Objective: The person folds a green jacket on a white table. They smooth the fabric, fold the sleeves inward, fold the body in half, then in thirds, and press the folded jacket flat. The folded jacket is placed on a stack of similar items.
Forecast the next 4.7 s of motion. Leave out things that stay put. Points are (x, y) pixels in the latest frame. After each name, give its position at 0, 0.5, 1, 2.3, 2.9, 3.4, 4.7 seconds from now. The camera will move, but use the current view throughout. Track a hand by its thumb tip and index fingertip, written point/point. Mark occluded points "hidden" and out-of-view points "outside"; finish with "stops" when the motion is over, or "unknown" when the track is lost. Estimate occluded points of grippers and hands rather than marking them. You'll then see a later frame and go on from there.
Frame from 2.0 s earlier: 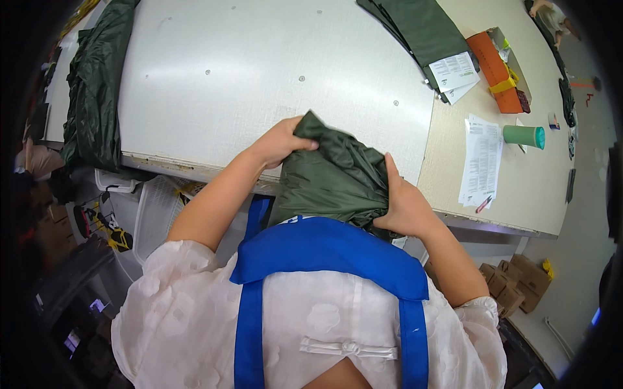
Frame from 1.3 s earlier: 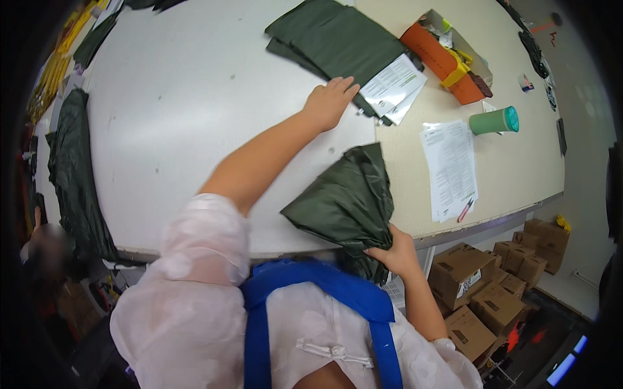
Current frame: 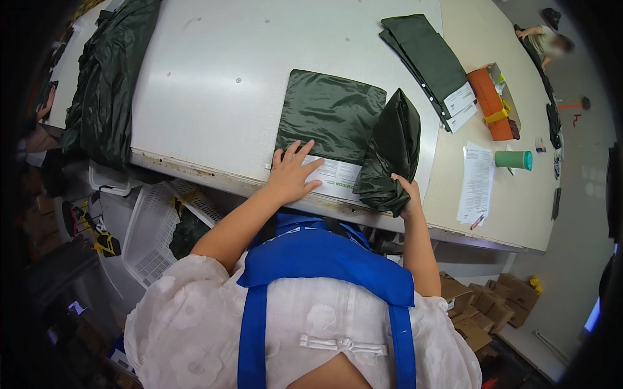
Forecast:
folded green jacket: (391, 156) (338, 193) (371, 193) (379, 181) (361, 175) (356, 183) (351, 190)
green pouch with white label: (329, 126) (340, 110) (356, 125) (393, 117) (365, 122) (364, 127) (355, 124)
left hand: (317, 181)/(320, 161) (307, 137)/(330, 123) (351, 188)/(368, 175) (344, 161)/(349, 135) (342, 151)/(345, 145) (346, 176)/(345, 151) (336, 182)/(328, 149)
right hand: (395, 175)/(391, 171) (385, 225)/(384, 205) (379, 197)/(390, 189) (400, 159)/(391, 154) (383, 147)/(393, 140) (369, 146)/(370, 133) (340, 133)/(347, 111)

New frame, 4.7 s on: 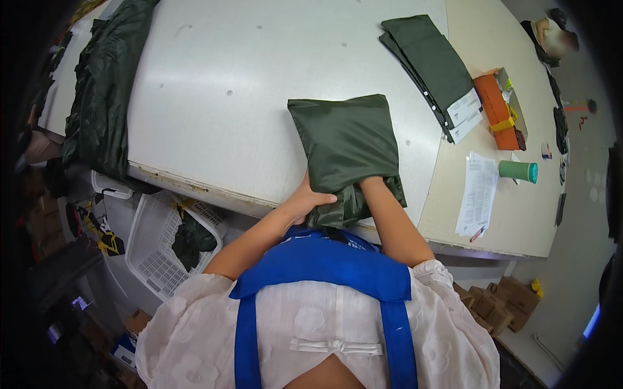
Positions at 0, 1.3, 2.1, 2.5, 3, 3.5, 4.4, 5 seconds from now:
folded green jacket: (346, 206) (344, 227) (333, 174) (339, 178) (346, 183) (340, 189) (353, 179) (342, 198)
green pouch with white label: (348, 144) (343, 168) (369, 196) (371, 198) (374, 203) (371, 204) (373, 208) (363, 203)
left hand: (330, 199)/(324, 163) (313, 220)/(309, 184) (340, 138)/(333, 146) (338, 152)/(337, 151) (342, 166)/(343, 165) (350, 184)/(353, 179) (345, 151)/(341, 145) (342, 154)/(339, 149)
right hand: (336, 147)/(344, 123) (374, 210)/(374, 203) (361, 127)/(366, 117) (380, 156)/(385, 132) (380, 165)/(372, 139) (373, 169)/(370, 155) (377, 164)/(377, 148) (360, 150)/(370, 130)

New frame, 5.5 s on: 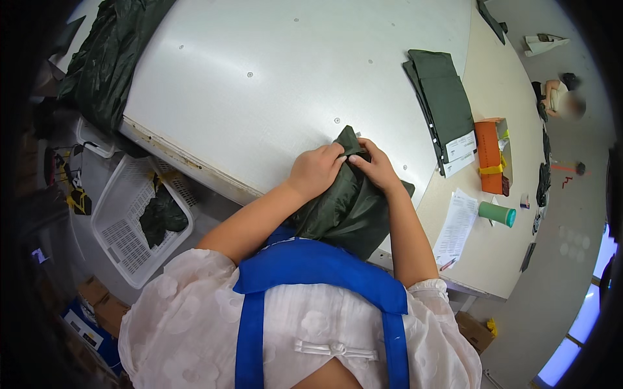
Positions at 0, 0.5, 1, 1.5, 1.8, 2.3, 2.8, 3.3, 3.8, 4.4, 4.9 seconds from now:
folded green jacket: (333, 199) (325, 194) (353, 163) hidden hidden hidden hidden hidden hidden hidden hidden
green pouch with white label: (358, 209) (355, 205) (378, 180) (372, 179) (372, 174) (372, 173) (367, 175) (377, 173) (379, 183) (375, 178) (380, 174)
left hand: (342, 158)/(340, 153) (300, 174)/(302, 169) (325, 184)/(320, 181) (327, 186)/(321, 184) (328, 189)/(320, 185) (333, 150)/(329, 146) (337, 164)/(332, 160) (352, 174)/(351, 168) (347, 166)/(349, 162) (335, 196)/(337, 190) (324, 206)/(325, 193)
right hand: (348, 157)/(354, 139) (359, 155)/(368, 138) (344, 199)/(344, 183) (336, 197)/(333, 175) (335, 194)/(339, 172) (329, 181)/(347, 141) (351, 176)/(360, 151) (343, 185)/(358, 160) (329, 211)/(327, 207) (339, 195)/(344, 194) (359, 171)/(365, 170)

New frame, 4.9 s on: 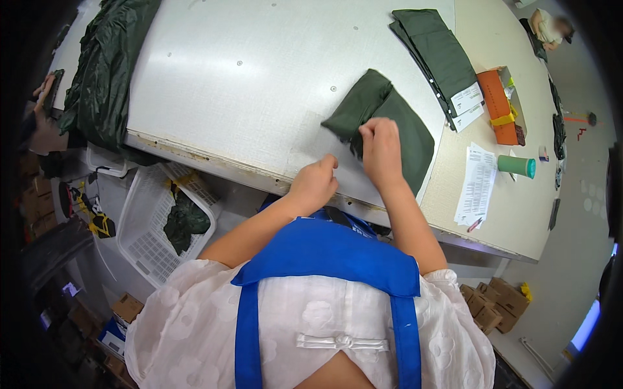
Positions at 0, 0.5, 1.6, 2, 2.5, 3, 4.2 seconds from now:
green pouch with white label: (385, 131) (374, 132) (356, 151) (354, 153) (366, 156) (363, 156) (370, 268)
left hand: (336, 175)/(333, 160) (340, 140)/(326, 122) (318, 182)/(313, 181) (311, 189)/(304, 188) (355, 146)/(347, 112) (331, 125)/(316, 117) (322, 239)/(323, 222)
right hand: (363, 132)/(368, 129) (341, 147)/(349, 147) (348, 124)/(355, 123) (348, 110)/(353, 109) (359, 149)/(378, 124) (359, 153)/(386, 137) (363, 282)/(367, 277)

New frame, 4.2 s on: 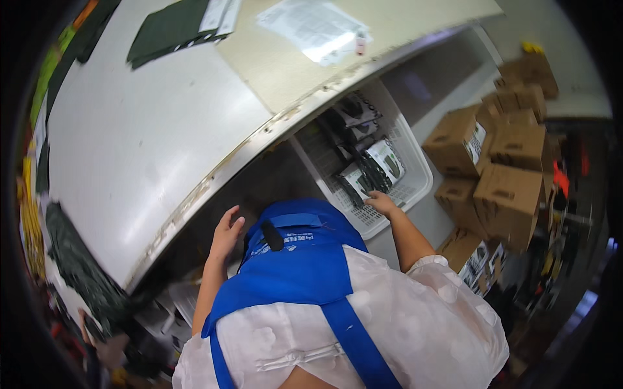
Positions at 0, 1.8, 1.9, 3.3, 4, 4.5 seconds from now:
green hooded rain jacket: (86, 272) (120, 259) (123, 254) hidden (108, 132) (94, 134)
left hand: (244, 218)/(239, 206) (138, 285)/(137, 284) (149, 289)/(149, 288) unknown
right hand: (364, 201)/(369, 191) (71, 231)/(62, 204) (69, 216)/(69, 185) unknown

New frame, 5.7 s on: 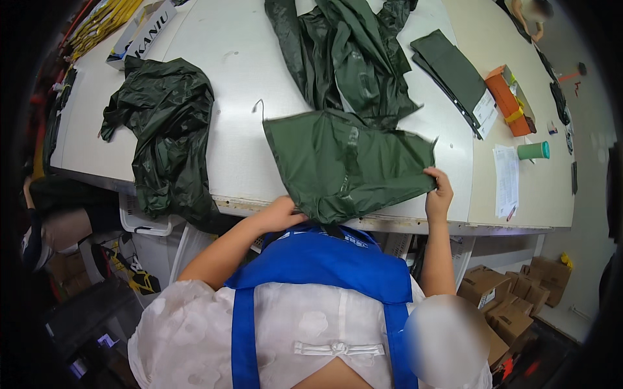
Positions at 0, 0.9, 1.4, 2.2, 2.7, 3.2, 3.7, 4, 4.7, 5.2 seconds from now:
green hooded rain jacket: (346, 88) (359, 108) (356, 110) (360, 109) (359, 109) (358, 106) (354, 109) (351, 107) stops
left hand: (304, 213)/(308, 183) (302, 164)/(296, 166) (293, 174)/(288, 173) (345, 192)/(352, 164) (370, 210)/(374, 179) (354, 194)/(368, 176) (333, 171)/(335, 152) (350, 212)/(358, 183) (351, 185)/(350, 177) (352, 178)/(346, 176)
right hand: (430, 183)/(428, 170) (370, 228)/(373, 206) (402, 223)/(407, 209) (337, 230)/(345, 198) (403, 194)/(405, 180) (387, 202)/(381, 182) (377, 184)/(383, 182) (392, 172)/(398, 170) (370, 192)/(373, 190) (365, 176)/(370, 162)

